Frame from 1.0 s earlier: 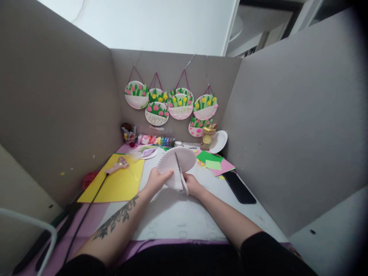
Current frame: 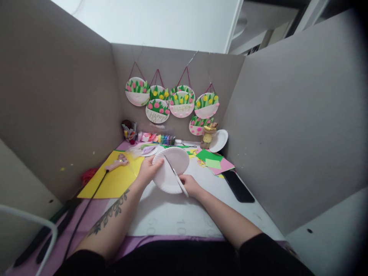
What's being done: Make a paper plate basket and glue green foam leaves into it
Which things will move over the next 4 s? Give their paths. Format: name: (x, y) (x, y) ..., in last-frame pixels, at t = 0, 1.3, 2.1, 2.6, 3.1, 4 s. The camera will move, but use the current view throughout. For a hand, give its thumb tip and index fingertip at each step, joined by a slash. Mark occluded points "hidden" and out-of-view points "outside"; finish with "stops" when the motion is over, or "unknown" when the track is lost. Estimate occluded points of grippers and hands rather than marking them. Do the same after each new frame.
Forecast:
white-handled scissors: (177, 176) (178, 175) (201, 165) (209, 174) stops
larger paper plate half: (166, 176) (169, 181) (165, 169) (162, 165) (160, 161) (153, 156)
smaller paper plate half: (179, 161) (182, 164) (182, 170) (182, 170) (180, 167) (200, 154)
left hand: (164, 161)/(164, 162) (169, 165)/(167, 170) (158, 168)/(160, 158) unknown
right hand: (175, 187)/(173, 185) (174, 186)/(172, 183) (203, 171)/(204, 170) (213, 174)/(216, 177) (180, 177)/(187, 161) (210, 161)/(209, 157)

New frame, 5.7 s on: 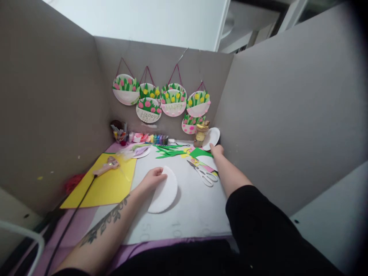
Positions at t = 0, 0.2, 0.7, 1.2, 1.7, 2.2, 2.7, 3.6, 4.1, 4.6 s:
larger paper plate half: (165, 192) (164, 189) (152, 173) (162, 190) (166, 182) (167, 183) (167, 182) (167, 178) (166, 176) (167, 173)
whole white paper plate: (212, 138) (212, 140) (170, 179) (171, 189) stops
left hand: (169, 177)/(168, 174) (165, 172)/(164, 170) (148, 161)/(147, 160) (166, 173)/(166, 178) (166, 174)/(165, 180) (167, 175)/(166, 182) (167, 175)/(165, 181) (165, 173)/(166, 177) (165, 171)/(164, 176) (164, 170)/(164, 174)
right hand: (211, 146)/(212, 148) (218, 144)/(217, 146) (185, 174)/(190, 178) (170, 171)/(169, 170) (170, 172)/(169, 174) (170, 172)/(169, 174) (171, 173)/(170, 173) (171, 173)/(170, 174) stops

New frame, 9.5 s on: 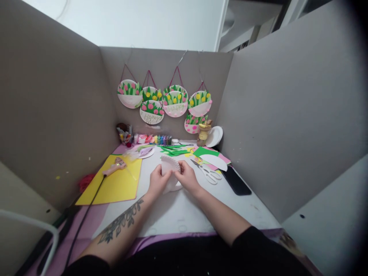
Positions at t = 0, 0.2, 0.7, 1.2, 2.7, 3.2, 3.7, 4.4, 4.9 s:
larger paper plate half: (170, 168) (169, 167) (169, 166) (168, 165) (167, 163) (165, 162) stops
left hand: (171, 171)/(168, 170) (171, 170)/(168, 169) (172, 172)/(169, 166) (173, 172)/(169, 167) (174, 174)/(173, 173) (173, 172)/(172, 171) (173, 172)/(172, 172) (174, 172)/(173, 176) (173, 172)/(172, 177)

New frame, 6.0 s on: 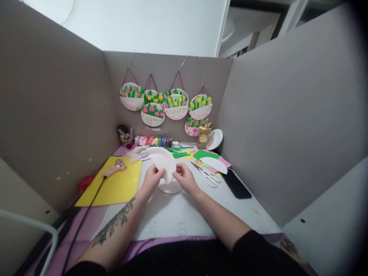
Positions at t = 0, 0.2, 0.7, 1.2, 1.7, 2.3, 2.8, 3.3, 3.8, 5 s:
larger paper plate half: (164, 161) (168, 165) (167, 166) (166, 167) (167, 187) (167, 187) (166, 187) (167, 187) (168, 185) (169, 180)
left hand: (165, 170)/(165, 168) (169, 174)/(168, 168) (170, 174)/(160, 159) (170, 172)/(162, 161) (168, 171)/(170, 172) (170, 171)/(171, 174) (170, 173)/(170, 176) (170, 173)/(170, 176) (170, 173)/(170, 175) (171, 173)/(170, 172)
right hand: (174, 173)/(174, 167) (176, 172)/(176, 171) (177, 173)/(176, 173) (176, 174)/(175, 175) (175, 174)/(174, 174) (174, 176)/(170, 175) (174, 175)/(171, 176) (175, 175)/(172, 176) stops

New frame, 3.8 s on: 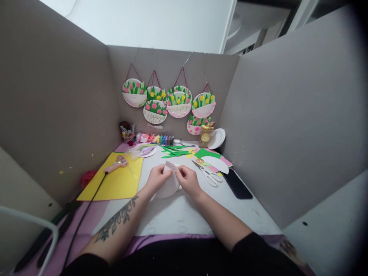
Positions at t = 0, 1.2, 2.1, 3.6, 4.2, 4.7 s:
larger paper plate half: (169, 182) (170, 177) (167, 171) (168, 166) (168, 164) (166, 162)
left hand: (172, 171)/(172, 173) (172, 171)/(171, 170) (170, 170)/(168, 167) (171, 170)/(167, 162) stops

